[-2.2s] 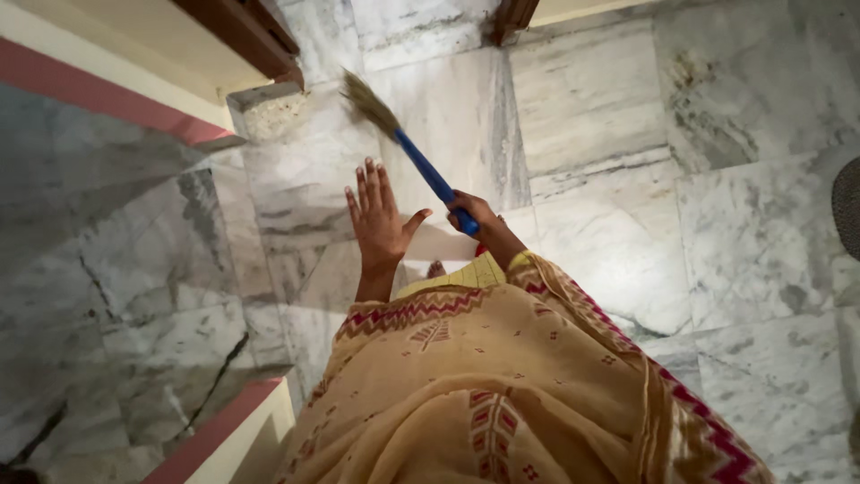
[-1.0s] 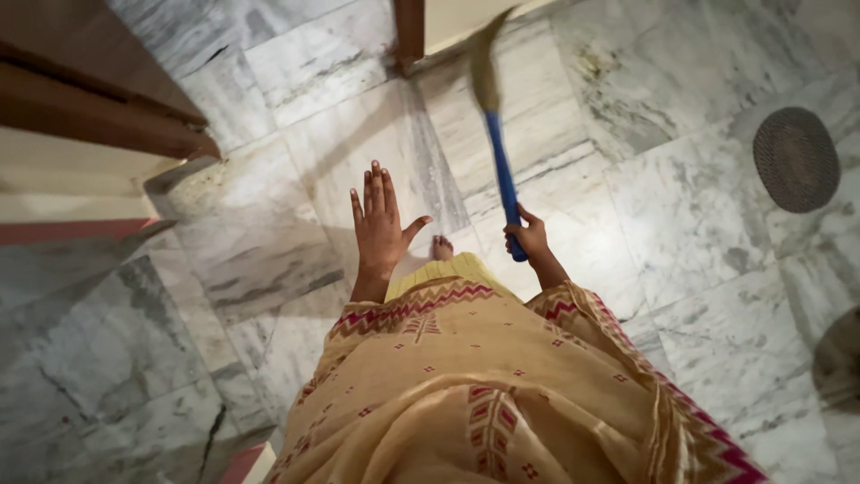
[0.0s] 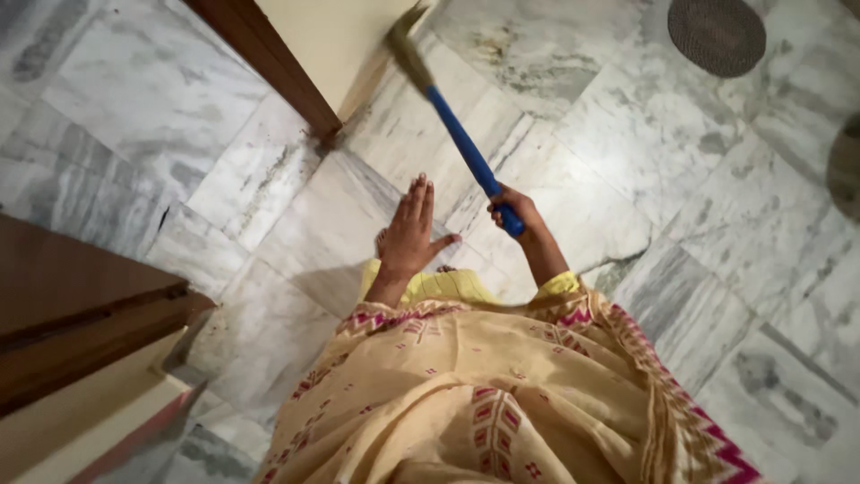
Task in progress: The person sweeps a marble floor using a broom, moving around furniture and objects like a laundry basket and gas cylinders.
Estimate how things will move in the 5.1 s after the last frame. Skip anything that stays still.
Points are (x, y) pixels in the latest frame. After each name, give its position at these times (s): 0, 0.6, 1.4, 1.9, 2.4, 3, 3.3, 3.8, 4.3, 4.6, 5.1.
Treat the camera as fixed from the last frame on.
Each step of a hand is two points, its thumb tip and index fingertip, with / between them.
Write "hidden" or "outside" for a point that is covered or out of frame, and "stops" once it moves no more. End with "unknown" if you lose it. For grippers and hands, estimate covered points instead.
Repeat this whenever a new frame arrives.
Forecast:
grass broom with blue handle: (446, 113) (436, 172) (449, 75) (422, 165) (494, 86) (527, 29) (487, 128) outside (583, 64) (560, 176) (435, 145)
left hand: (462, 240)/(428, 183) (397, 212)/(370, 153) (392, 185)/(374, 119) (411, 155)/(409, 94) (445, 100)/(435, 38) (475, 69)/(467, 13) (508, 59)/outside (508, 59)/outside (451, 66)/outside (419, 60)/(447, 18) (422, 65)/(452, 18)
right hand: (497, 195)/(495, 186) (460, 263)/(466, 243) (435, 154)/(454, 137) (477, 233)/(476, 213) (525, 145)/(529, 135) (534, 144)/(548, 112) (546, 189)/(549, 180) (548, 71)/(573, 67) (523, 168)/(522, 175) (464, 226)/(461, 230) (409, 160)/(408, 164)

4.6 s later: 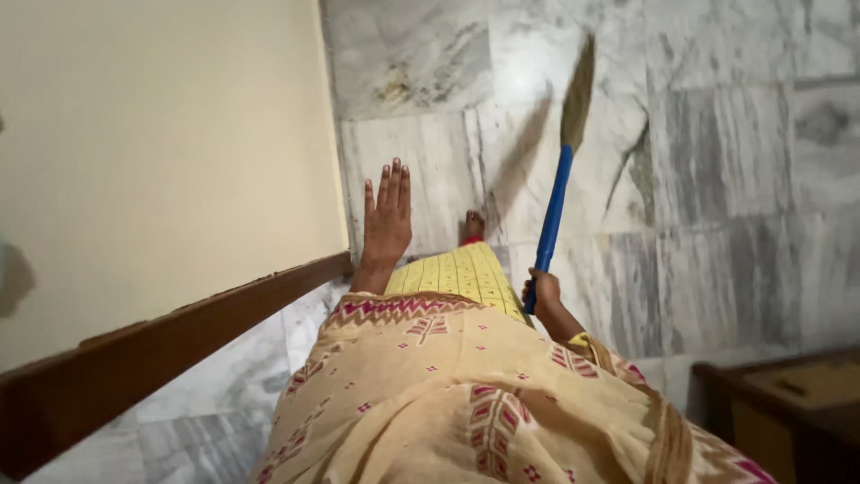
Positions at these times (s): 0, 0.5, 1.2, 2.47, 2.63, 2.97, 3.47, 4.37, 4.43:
grass broom with blue handle: (563, 167) (451, 229) (553, 123) (535, 21) (587, 35) (689, 137) (575, 127) (668, 103) (666, 129)
left hand: (407, 209)/(403, 166) (411, 209)/(406, 164) (436, 193)/(433, 150) (487, 131)/(478, 85) (503, 128)/(496, 79) (518, 121)/(514, 67) (514, 77)/(513, 11) (477, 12)/outside (474, 12)/outside
right hand: (527, 265)/(528, 270) (444, 258)/(445, 261) (538, 256)/(539, 257) (553, 166)/(563, 156) (581, 182)/(585, 179) (603, 214)/(605, 216) (526, 174)/(528, 181) (563, 158)/(569, 162) (572, 162)/(576, 166)

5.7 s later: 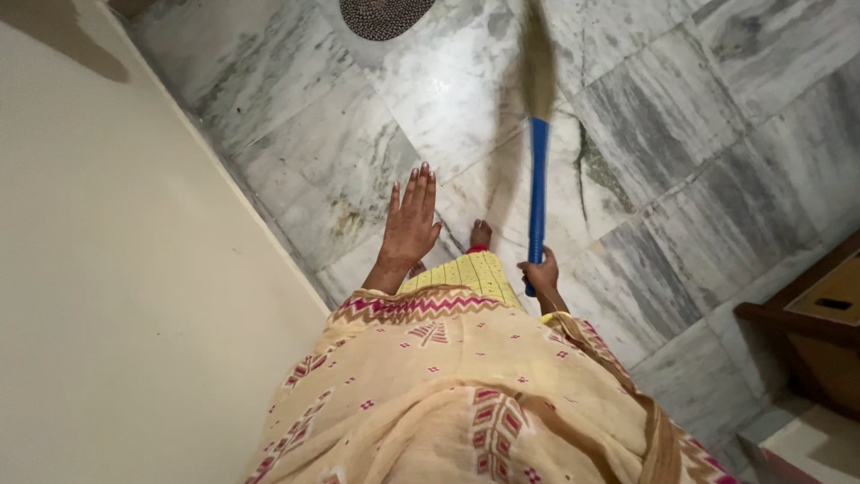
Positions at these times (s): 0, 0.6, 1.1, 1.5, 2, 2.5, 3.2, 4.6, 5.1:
grass broom with blue handle: (539, 140) (592, 178) (459, 125) (461, 123) (472, 154) (521, 178) (571, 237) (592, 463) (440, 367)
left hand: (440, 226)/(429, 173) (473, 181)/(455, 133) (476, 178)/(448, 136) (450, 208)/(422, 167) (436, 240)/(415, 195) (463, 249)/(451, 202) (507, 342)/(491, 305) (484, 467)/(473, 436) (487, 468)/(471, 435)
right hand: (518, 262)/(541, 241) (568, 213)/(572, 216) (529, 185)/(522, 161) (543, 218)/(546, 219) (524, 280)/(528, 283) (540, 309)/(543, 311) (585, 360)/(587, 363) (557, 478)/(558, 480) (466, 451)/(463, 432)

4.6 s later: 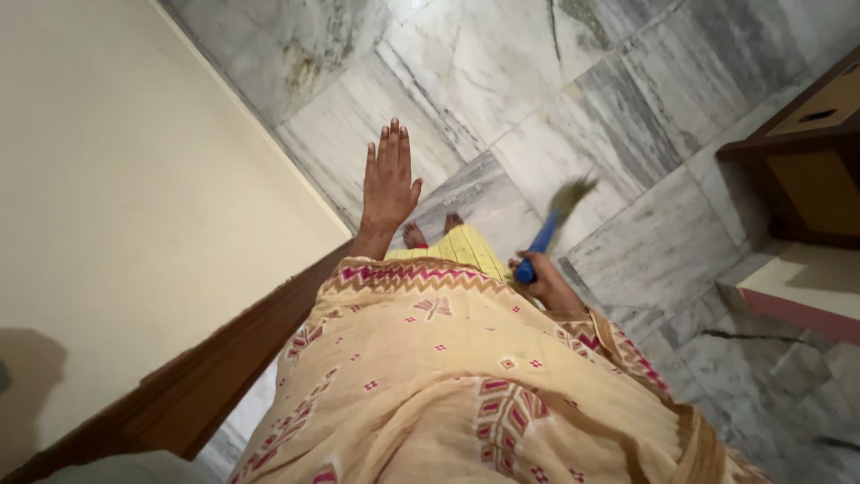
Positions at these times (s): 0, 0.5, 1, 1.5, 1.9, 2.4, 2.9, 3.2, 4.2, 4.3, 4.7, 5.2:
grass broom with blue handle: (550, 226) (386, 139) (511, 86) (627, 93) (498, 60) outside (576, 2) (449, 2) outside outside outside outside
left hand: (422, 182)/(402, 130) (425, 183)/(400, 131) (440, 160)/(420, 106) (477, 83)/(462, 15) (486, 59)/outside (473, 38)/outside outside outside outside outside outside outside
right hand: (515, 248)/(516, 252) (420, 228)/(418, 217) (520, 213)/(534, 179) (597, 156)/(600, 149) (494, 125)/(493, 124) (535, 82)/(539, 49) (547, 52)/(552, 53) (443, 77)/(451, 75) outside outside outside outside

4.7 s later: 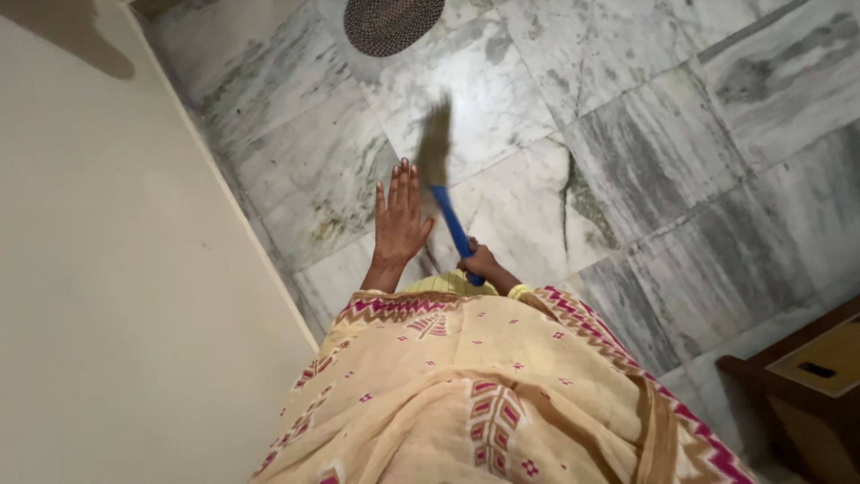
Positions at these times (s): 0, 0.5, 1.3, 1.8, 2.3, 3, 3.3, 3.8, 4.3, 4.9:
grass broom with blue handle: (442, 198) (553, 111) (538, 145) (611, 51) (663, 136) outside outside (651, 14) outside outside
left hand: (435, 220)/(411, 168) (514, 177)/(481, 119) (538, 161)/(516, 105) (554, 80)/(544, 14) (532, 49)/outside outside outside outside outside outside
right hand: (456, 264)/(457, 250) (551, 241)/(566, 212) (536, 221)/(547, 205) (586, 168)/(603, 149) (634, 154)/(634, 158) (598, 86)/(609, 69) (660, 91)/(677, 79) (625, 69)/(623, 72) (653, 38)/(652, 17) outside

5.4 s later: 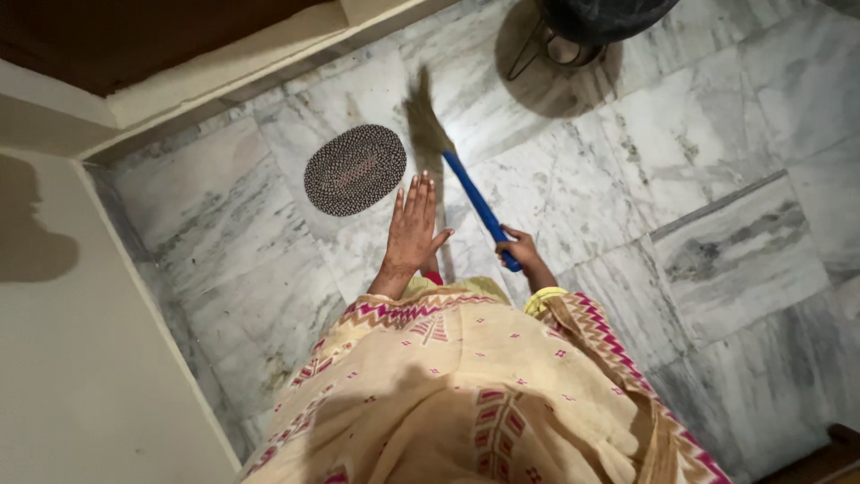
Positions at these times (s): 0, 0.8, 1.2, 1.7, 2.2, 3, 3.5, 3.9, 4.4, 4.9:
grass broom with blue handle: (457, 167) (437, 140) (523, 53) (444, 81) (431, 98) (570, 250) (463, 268) (531, 223) (487, 311) (463, 253)
left hand: (453, 231)/(431, 181) (434, 195)/(395, 153) (474, 149)/(437, 104) (477, 140)/(433, 107) (479, 173)/(433, 140) (497, 296)/(457, 264) (486, 318)/(442, 293) (493, 319)/(447, 295) (491, 323)/(443, 301) (485, 314)/(437, 292)
right hand: (494, 248)/(498, 223) (482, 199)/(478, 188) (546, 150)/(551, 128) (489, 131)/(486, 121) (535, 167)/(521, 138) (578, 305)/(582, 303) (527, 304)/(520, 299) (600, 316)/(597, 278) (522, 337)/(521, 332) (604, 326)/(582, 288)

